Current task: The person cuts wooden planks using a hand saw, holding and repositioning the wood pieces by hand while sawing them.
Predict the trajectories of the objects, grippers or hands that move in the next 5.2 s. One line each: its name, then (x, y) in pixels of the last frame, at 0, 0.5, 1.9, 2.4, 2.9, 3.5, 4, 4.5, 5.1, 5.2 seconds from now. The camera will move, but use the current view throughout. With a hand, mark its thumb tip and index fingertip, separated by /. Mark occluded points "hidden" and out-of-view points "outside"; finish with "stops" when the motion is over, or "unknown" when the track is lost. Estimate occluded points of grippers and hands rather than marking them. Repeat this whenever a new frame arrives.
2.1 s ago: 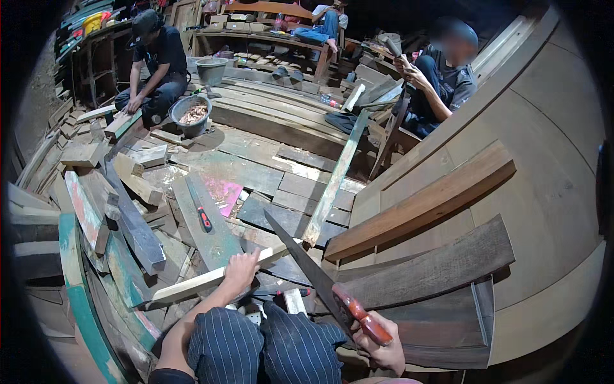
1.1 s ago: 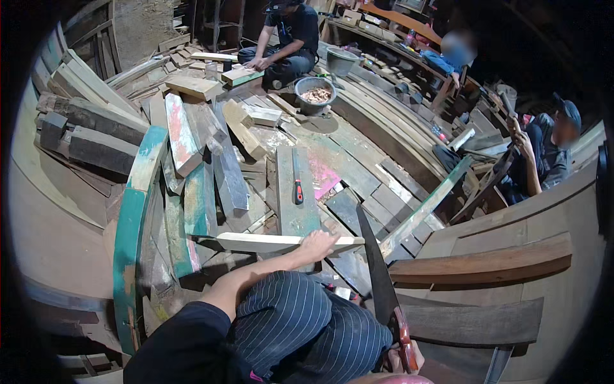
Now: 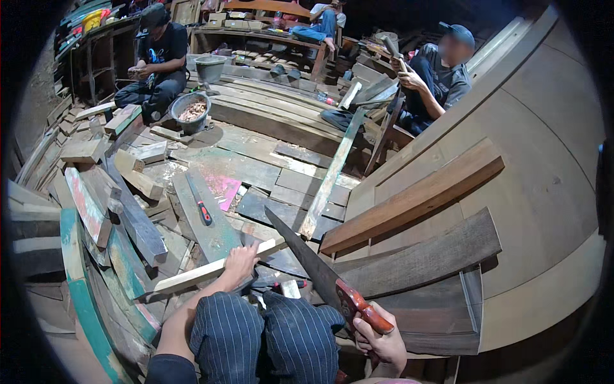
hand saw with red-brown handle: (325, 280) (321, 266) (298, 240) (296, 245) (313, 272) (325, 281) (330, 277) (329, 276) (304, 258) (303, 257)
right hand: (352, 323)/(357, 319) (341, 285)/(344, 286) (316, 255)/(320, 258) (308, 277)/(311, 277) (335, 315)/(339, 312) (350, 323)/(356, 326) (356, 321)/(359, 314) (358, 317)/(361, 311) (318, 289)/(325, 291) (315, 294)/(323, 294)

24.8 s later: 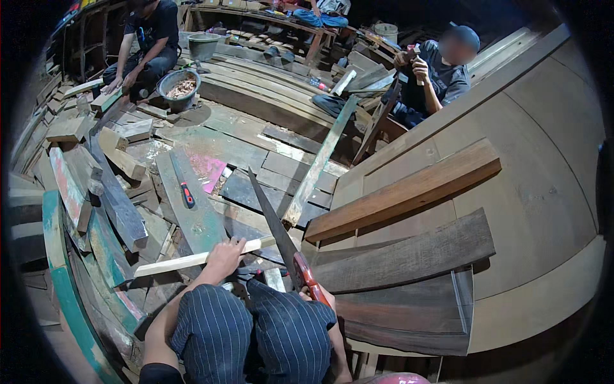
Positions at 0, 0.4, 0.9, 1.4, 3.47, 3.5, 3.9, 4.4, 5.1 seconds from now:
right hand: (301, 291)/(302, 289) (301, 291)/(302, 291) (301, 292)/(302, 290) (299, 292)/(302, 291) (307, 288)/(311, 285) (306, 288)/(309, 285) (301, 294)/(307, 286) (304, 289)/(309, 287) (306, 272)/(314, 276)

